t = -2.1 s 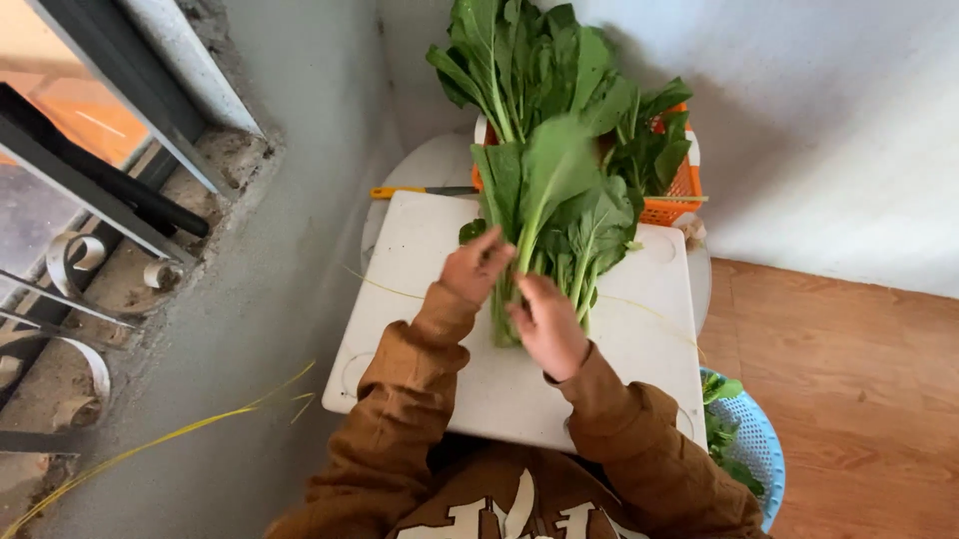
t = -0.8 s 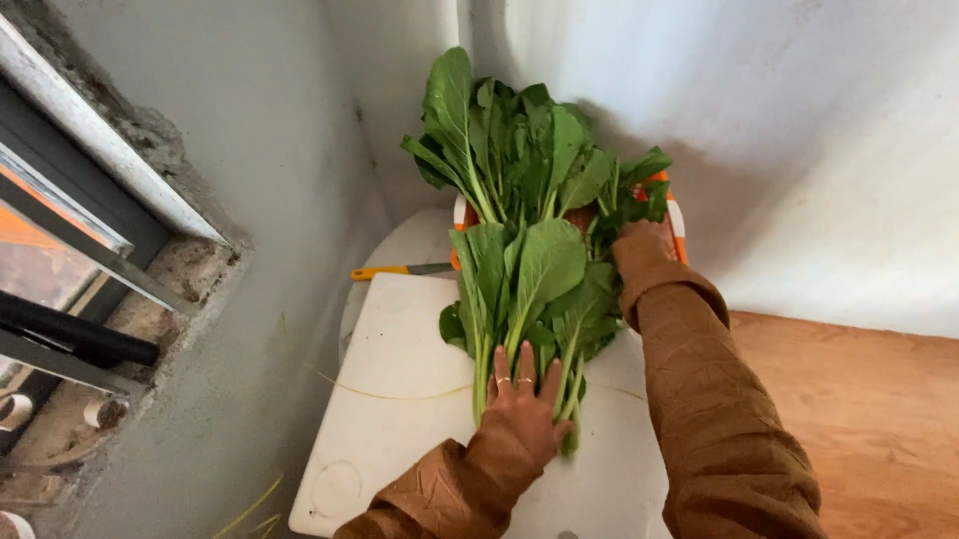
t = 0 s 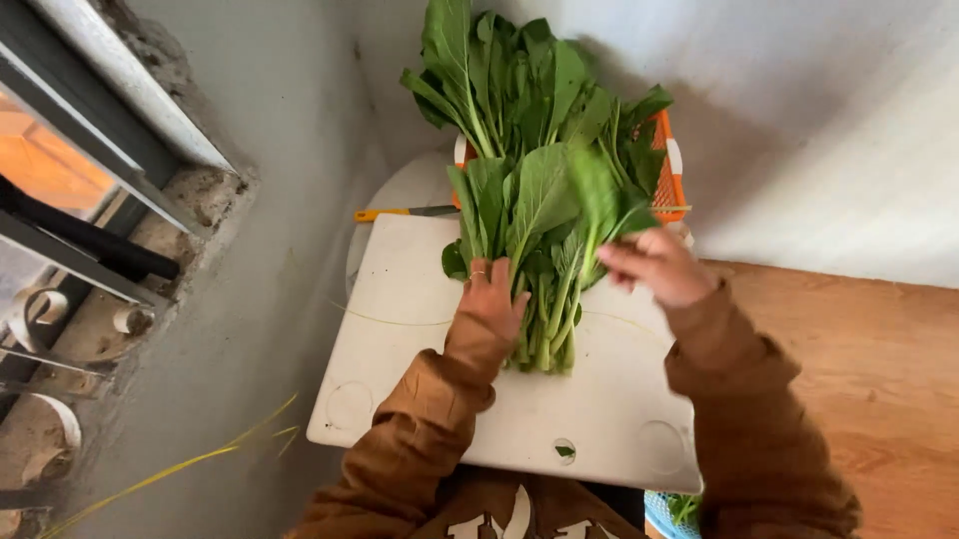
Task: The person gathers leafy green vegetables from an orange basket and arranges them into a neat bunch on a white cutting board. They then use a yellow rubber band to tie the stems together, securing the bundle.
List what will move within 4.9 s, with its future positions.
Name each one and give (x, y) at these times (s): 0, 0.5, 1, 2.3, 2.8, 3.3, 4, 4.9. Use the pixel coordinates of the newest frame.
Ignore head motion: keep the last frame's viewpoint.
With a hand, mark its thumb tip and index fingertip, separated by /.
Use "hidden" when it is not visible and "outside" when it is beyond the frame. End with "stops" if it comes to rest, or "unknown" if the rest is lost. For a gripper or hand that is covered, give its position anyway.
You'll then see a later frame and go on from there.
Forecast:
broad-leaved green stalk: (529, 225) (488, 218) (470, 222) (514, 224) stops
small leafy green stalk: (596, 210) (533, 257) (538, 257) hidden hidden hidden hidden hidden
large leafy green stalk: (462, 82) (462, 82) (462, 82) (462, 82) (462, 82) (462, 82) (480, 66) (667, 195)
left hand: (529, 297)/(510, 266) (493, 278)/(480, 268) (471, 268)/(464, 263) (527, 295)/(498, 242) (524, 301)/(518, 300) (535, 311)/(523, 299) (542, 313)/(529, 298) (594, 289)/(578, 300)
right hand: (602, 249)/(603, 261) (548, 283)/(574, 261) (552, 275)/(576, 249) (612, 179)/(628, 156) (573, 140)/(565, 136) (489, 146)/(489, 148) (491, 138)/(503, 138) (680, 321)/(653, 292)

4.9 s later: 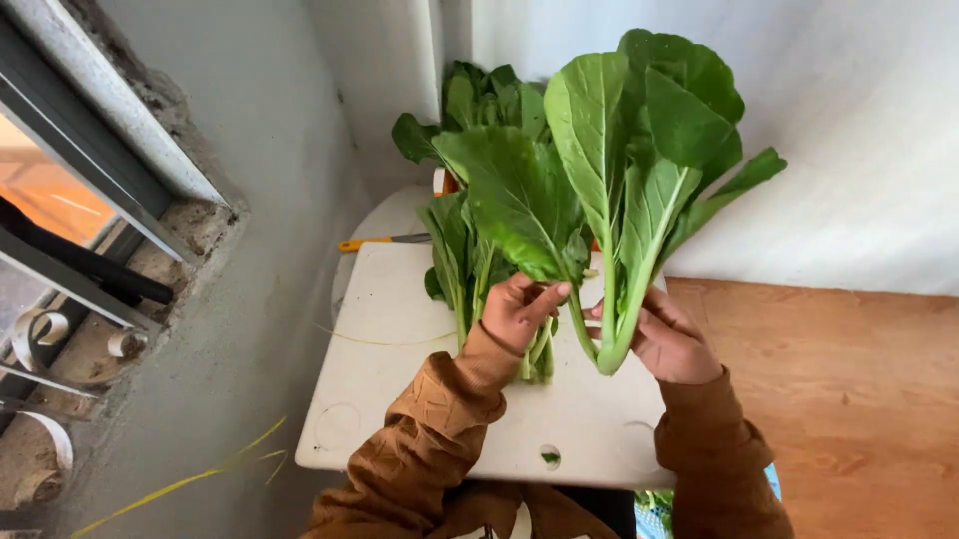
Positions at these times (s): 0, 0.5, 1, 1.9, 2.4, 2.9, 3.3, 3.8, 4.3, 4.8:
large leafy green stalk: (622, 202) (655, 210) (919, 288) (627, 211) (499, 247) (499, 244) (495, 230) stops
leafy green stalk with holed leaf: hidden hidden hidden hidden hidden hidden (531, 131) (531, 131) (526, 126) (600, 73)
left hand: (566, 292)/(553, 303) (583, 347)/(588, 337) (679, 507)/(706, 465) (551, 293)/(549, 271) (484, 318)/(487, 310) (489, 294)/(464, 283) (497, 294)/(479, 272) (525, 312)/(511, 279) stops
right hand: (644, 314)/(619, 291) (668, 329)/(639, 304) (858, 425)/(845, 375) (596, 341)/(621, 317) (485, 308)/(517, 296) (507, 312)/(510, 294) (523, 287)/(514, 267) (581, 186)/(570, 184) (511, 179)/(531, 186) (589, 116)/(586, 115)

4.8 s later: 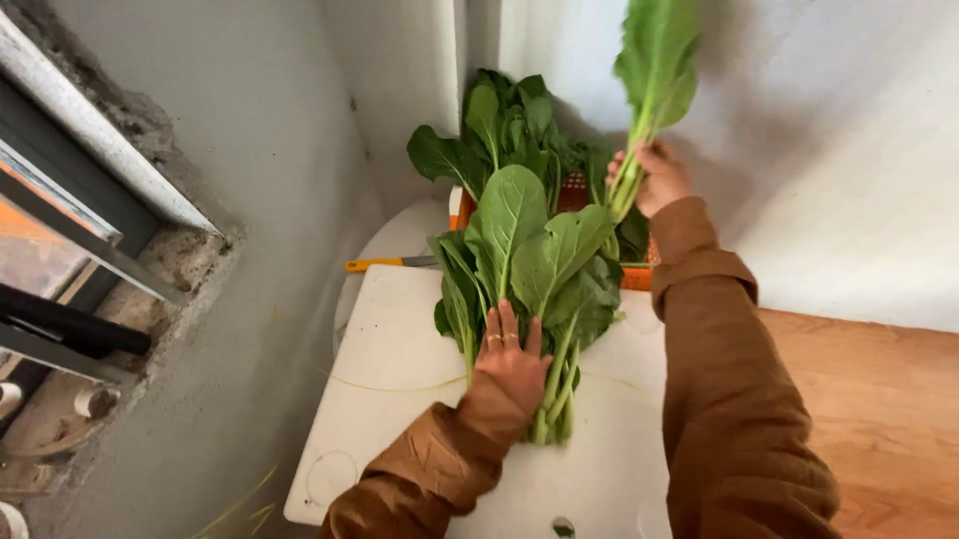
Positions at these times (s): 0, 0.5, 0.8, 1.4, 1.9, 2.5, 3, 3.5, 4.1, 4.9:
leafy green stalk with holed leaf: (652, 97) (610, 297) (612, 327) (613, 330) (638, 339) (559, 318) (522, 273) (541, 312) (689, 369) (539, 284)
round green leaf with thin stem: hidden hidden hidden (557, 353) (561, 348) (597, 274) (594, 305) (896, 440) hidden hidden
left hand: (553, 358)/(535, 318) (595, 356)/(561, 314) (552, 358)/(553, 335) (586, 400)/(584, 396) (550, 362)/(592, 358) (622, 459)/(618, 437) (602, 415)/(591, 404) (585, 427)/(610, 388) (590, 524)/(619, 523) (500, 364)/(494, 355)
right hand: (633, 144)/(630, 140) (625, 399)/(661, 337) (628, 445)/(653, 378) (632, 423)/(652, 402) (630, 444)/(656, 383) (623, 412)/(656, 365) (612, 439)/(619, 447) outside (656, 482)/(651, 456) (544, 322)/(565, 294)

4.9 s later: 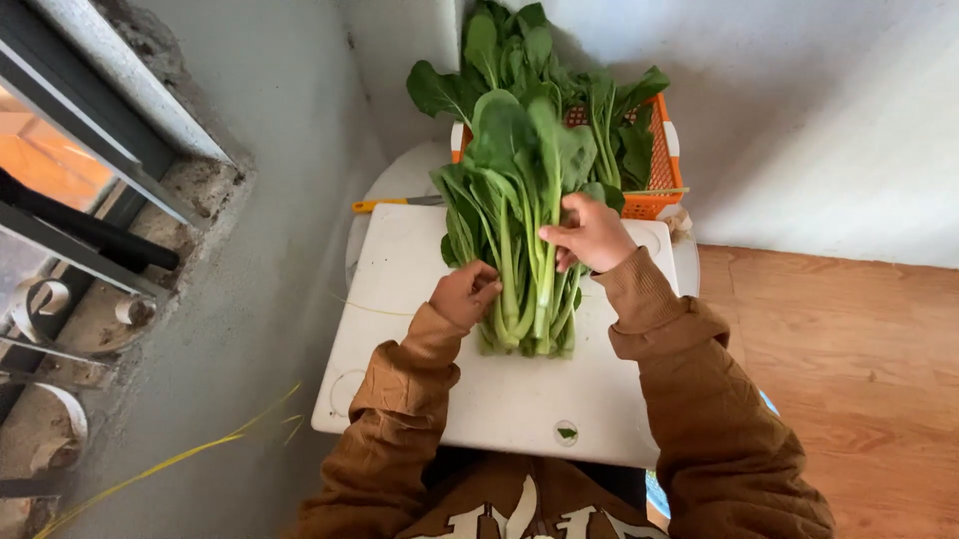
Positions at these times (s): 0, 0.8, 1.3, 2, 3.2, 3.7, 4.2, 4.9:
yellow tie band: (390, 311) (390, 311) (390, 311) (390, 311) (390, 311) (390, 311) (455, 296) (571, 245)
small glossy green sprig: hidden hidden hidden (585, 94) (677, 183) (820, 378) hidden hidden
left hand: (501, 283)/(494, 276) (530, 251)/(505, 214) (547, 266)/(539, 223) (557, 253)/(538, 207) (545, 264)/(533, 240) (507, 251)/(478, 218) (420, 302)/(419, 306) (552, 207)/(519, 227)
right hand: (541, 236)/(561, 211) (548, 250)/(554, 247) (587, 126)/(583, 123) (554, 117)/(560, 117) (638, 230)/(622, 204) (814, 394)/(835, 368) (626, 296)/(631, 295) (530, 224)/(539, 220)

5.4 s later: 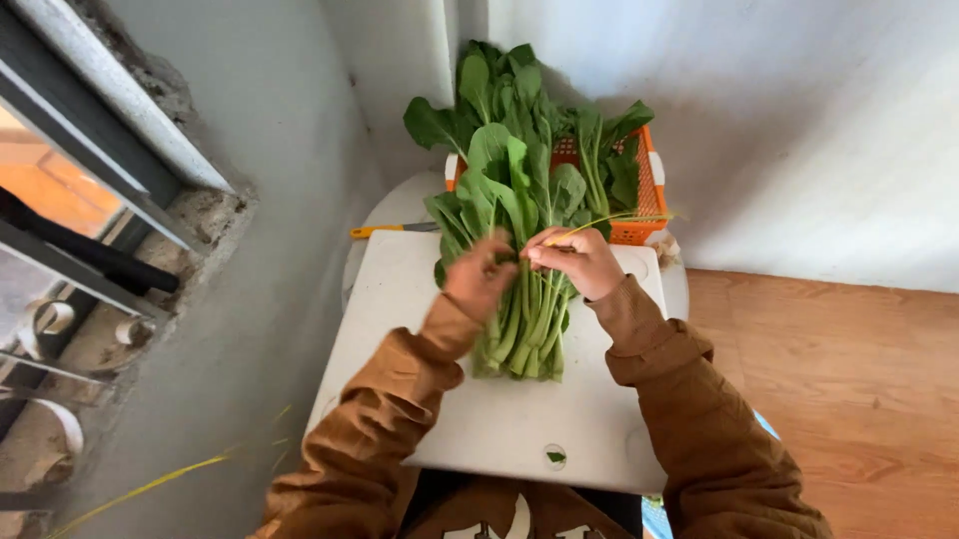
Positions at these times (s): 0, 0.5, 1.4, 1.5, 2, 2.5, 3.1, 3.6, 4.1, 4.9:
yellow tie band: (542, 247) (559, 265) (551, 250) (554, 236) (511, 236) (566, 299) (562, 286) (564, 285) (549, 296) (542, 296)
left hand: (515, 265)/(512, 249) (545, 286)/(553, 270) (520, 255)/(537, 248) (516, 247)/(534, 235) (496, 248)/(504, 241) (557, 286)/(562, 294) (551, 283)/(556, 281) (563, 291)/(558, 292) (562, 279)/(565, 275) (488, 236)/(490, 278)
right hand: (528, 255)/(531, 264) (578, 243)/(581, 247) (584, 252)/(564, 249) (598, 268)/(582, 263) (653, 303)/(641, 308) (546, 266)/(545, 269) (560, 265)/(558, 270) (579, 225)/(575, 218) (563, 278)/(556, 266) (598, 246)/(587, 258)

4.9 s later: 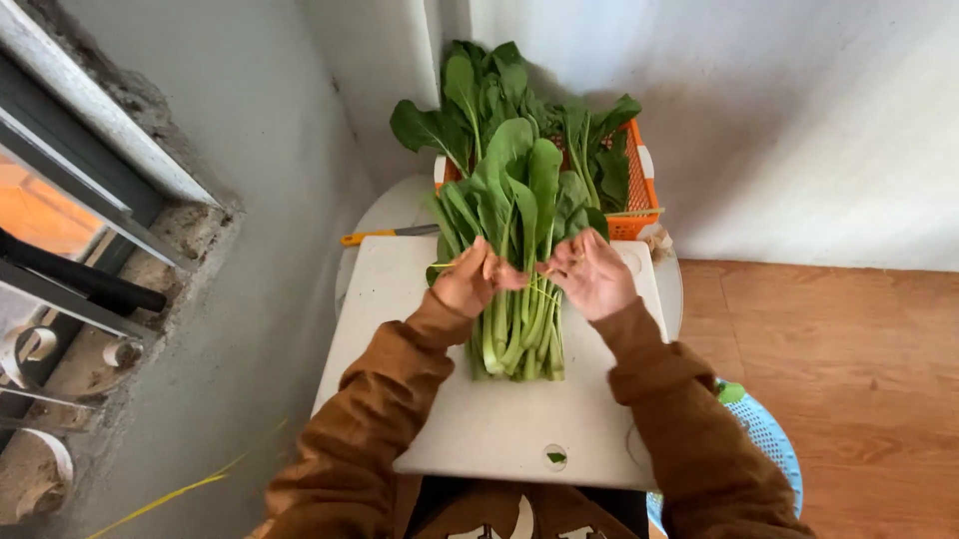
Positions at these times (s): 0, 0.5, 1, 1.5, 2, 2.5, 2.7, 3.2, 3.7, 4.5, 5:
yellow tie band: (532, 289) (511, 287) (526, 287) (540, 284) stops
left hand: (476, 230)/(480, 272) (442, 236)/(437, 272) (503, 208)/(501, 234) (518, 265)/(525, 274) (537, 273)/(537, 282) (537, 276)/(541, 294) (539, 277)/(545, 284) (536, 283)/(552, 277) (529, 278)/(533, 273) (530, 277)/(524, 290) (502, 275)/(498, 287)
right hand: (587, 235)/(577, 248) (580, 241)/(580, 260) (498, 251)/(509, 263) (557, 243)/(552, 243) (565, 257)/(561, 277) (555, 284)/(569, 264) (546, 319)/(549, 321) (547, 300)/(548, 291) (532, 281)/(533, 275) (543, 268)/(544, 269) (577, 274)/(589, 273)

